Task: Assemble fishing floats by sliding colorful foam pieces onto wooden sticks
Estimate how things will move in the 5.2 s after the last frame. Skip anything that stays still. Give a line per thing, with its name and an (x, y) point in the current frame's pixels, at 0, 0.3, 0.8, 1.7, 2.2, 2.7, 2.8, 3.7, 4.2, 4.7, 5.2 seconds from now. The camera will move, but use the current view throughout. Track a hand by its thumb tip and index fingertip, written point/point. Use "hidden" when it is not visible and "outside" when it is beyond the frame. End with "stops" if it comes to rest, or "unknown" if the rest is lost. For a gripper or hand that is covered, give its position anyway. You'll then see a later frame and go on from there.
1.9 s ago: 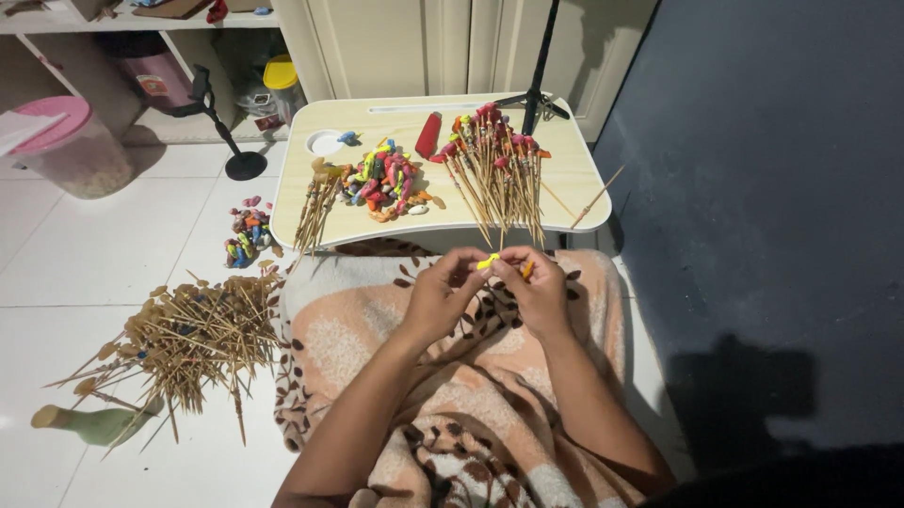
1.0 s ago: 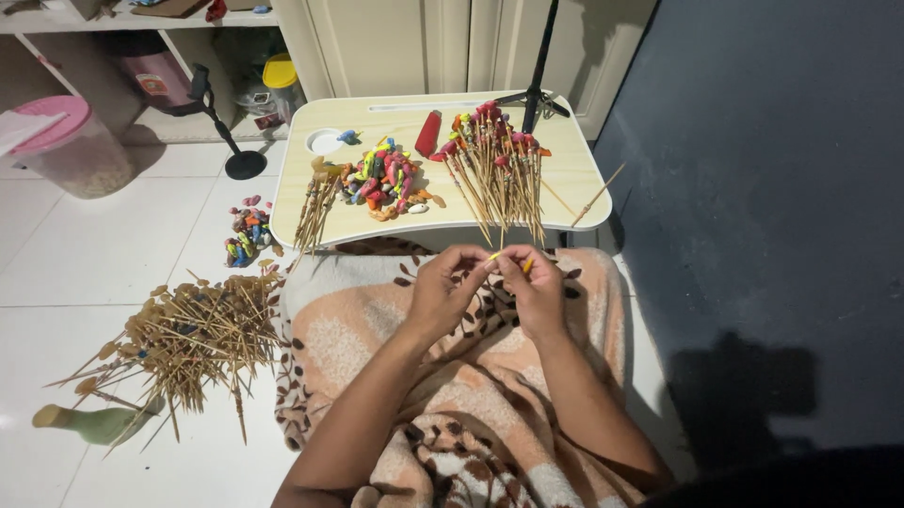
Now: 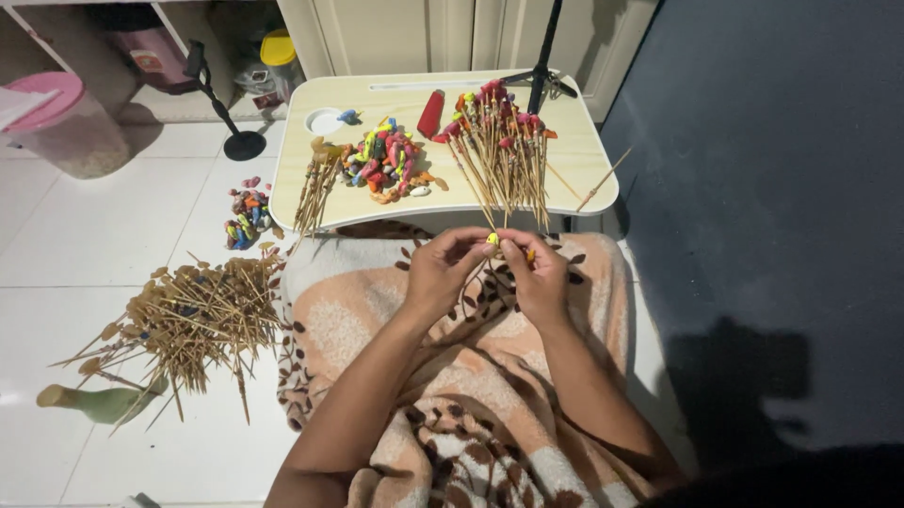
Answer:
neon yellow foam piece: (492, 240) (492, 241) (490, 259) (490, 248) (495, 241) (493, 244) (495, 241) stops
left hand: (495, 252)/(490, 232) (495, 254)/(491, 236) (488, 254)/(485, 246) (487, 255)/(485, 248) (487, 258)/(479, 238) (484, 247)/(484, 237) (480, 242)/(480, 232) (492, 251)/(489, 234) (493, 260)/(490, 253) (500, 250)/(498, 230) (497, 251)/(495, 231)

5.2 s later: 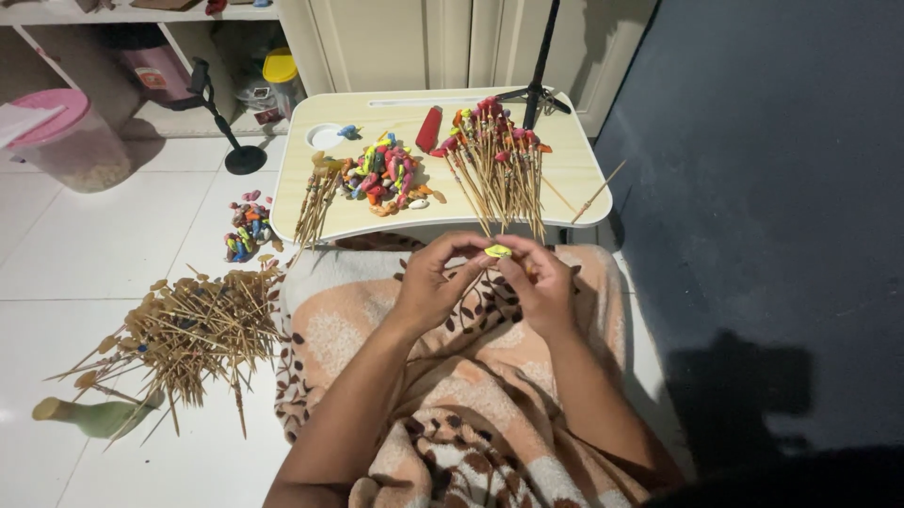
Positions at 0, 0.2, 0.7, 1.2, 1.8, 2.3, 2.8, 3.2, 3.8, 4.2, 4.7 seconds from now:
neon yellow foam piece: (497, 251) (499, 253) (497, 257) (496, 257) (496, 254) (495, 253) (492, 254) (470, 244) (411, 255) stops
small orange hand tool: (533, 269) (533, 266) (534, 268) (535, 268) (536, 269) (534, 272) (532, 270) (523, 268) (496, 295) stops
left hand: (493, 261)/(491, 242) (491, 264)/(491, 248) (491, 266)/(489, 250) (489, 265)/(491, 250) (490, 262)/(493, 242) (483, 260)/(488, 239) (487, 260)/(482, 239) (462, 251)/(456, 238) (405, 264)/(405, 255) stops
right hand: (502, 264)/(500, 245) (508, 256)/(498, 251) (503, 256)/(495, 255) (506, 257)/(498, 250) (506, 259)/(498, 253) (499, 263)/(498, 245) (498, 262)/(496, 245) (497, 259)/(493, 254) (498, 278)/(481, 266) stops

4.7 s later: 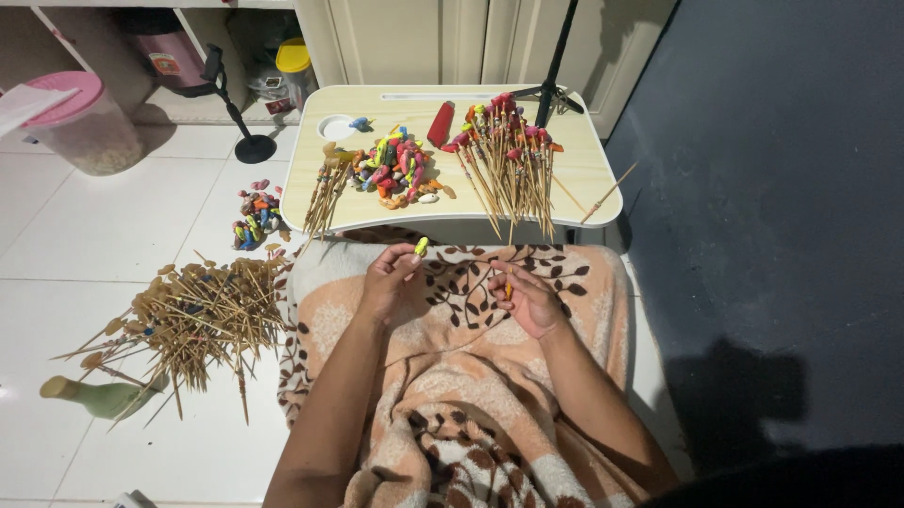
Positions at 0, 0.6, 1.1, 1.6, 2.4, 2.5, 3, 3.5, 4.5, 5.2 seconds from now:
neon yellow foam piece: (421, 246) (412, 238) (403, 214) (394, 191) stops
small orange hand tool: (508, 289) (510, 287) (515, 286) (523, 274) (532, 182) (535, 181) (544, 193) (499, 236) (481, 243) (478, 246)
wooden stick with pink foam tip: hidden hidden hidden hidden hidden hidden (541, 196) (468, 246) (456, 247) (448, 254)
left hand: (417, 260)/(411, 249) (415, 248)/(405, 238) (398, 201)/(391, 194) (408, 247)/(407, 235) (409, 252)/(409, 241) (410, 251)/(410, 241) (437, 255)/(434, 232) (475, 247)/(469, 198) (475, 233)/(472, 196) (469, 228)/(470, 197)
right hand: (511, 274)/(495, 260) (513, 274)/(498, 260) (517, 271)/(504, 257) (513, 273)/(500, 260) (527, 186)/(534, 183) (531, 183)/(536, 182) (525, 180)/(522, 189) (471, 239)/(471, 236) (453, 252)/(453, 242) (451, 254)/(449, 244)

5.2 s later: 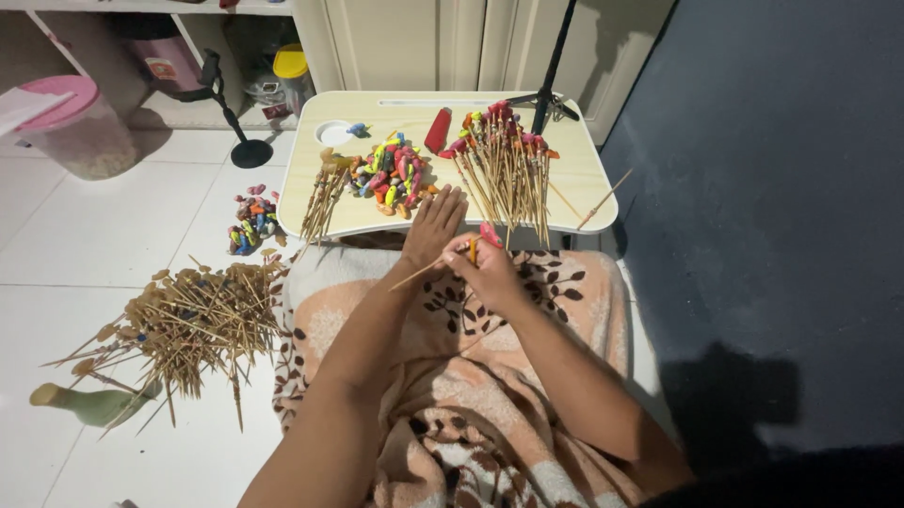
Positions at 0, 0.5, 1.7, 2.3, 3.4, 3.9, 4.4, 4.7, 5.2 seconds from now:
small orange hand tool: (473, 250) (507, 233) (474, 271) (464, 277) (463, 276) (465, 272) (486, 264) stops
wooden stick with pink foam tip: (444, 258) (488, 246) (476, 244) (489, 254) (490, 254) (499, 259) (534, 262) (539, 265) (523, 220)
left hand: (464, 232)/(465, 202) (467, 246)/(464, 197) (457, 276)/(453, 260) (450, 283)/(435, 275) (449, 282)/(436, 280) (461, 278)/(446, 270) (477, 263)/(446, 285) (478, 263)/(446, 285) (481, 270)/(467, 254)
right hand: (446, 258)/(445, 248) (489, 237)/(487, 233) (478, 275)/(476, 265) (472, 281)/(468, 279) (473, 280)/(468, 276) (473, 277)/(471, 275) (493, 271)/(495, 270) stops

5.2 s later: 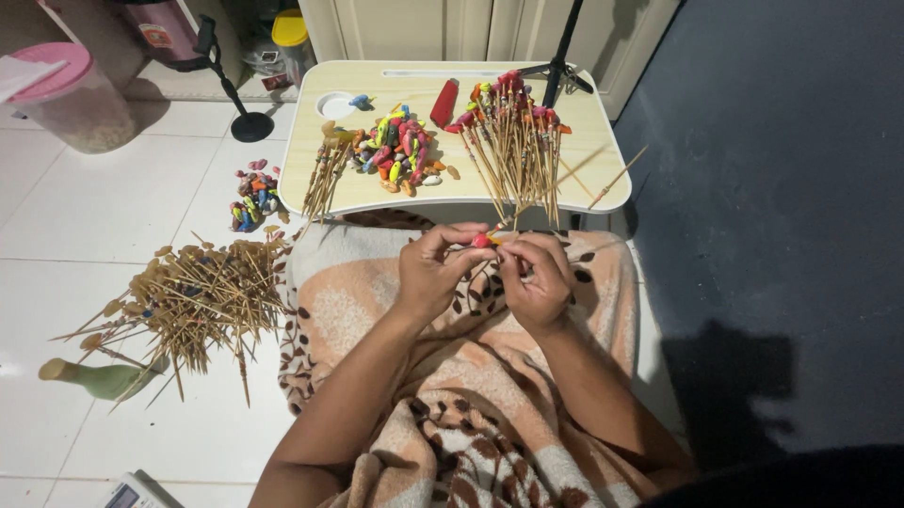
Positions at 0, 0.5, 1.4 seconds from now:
wooden stick with pink foam tip: (535, 199) (550, 211) (546, 277)

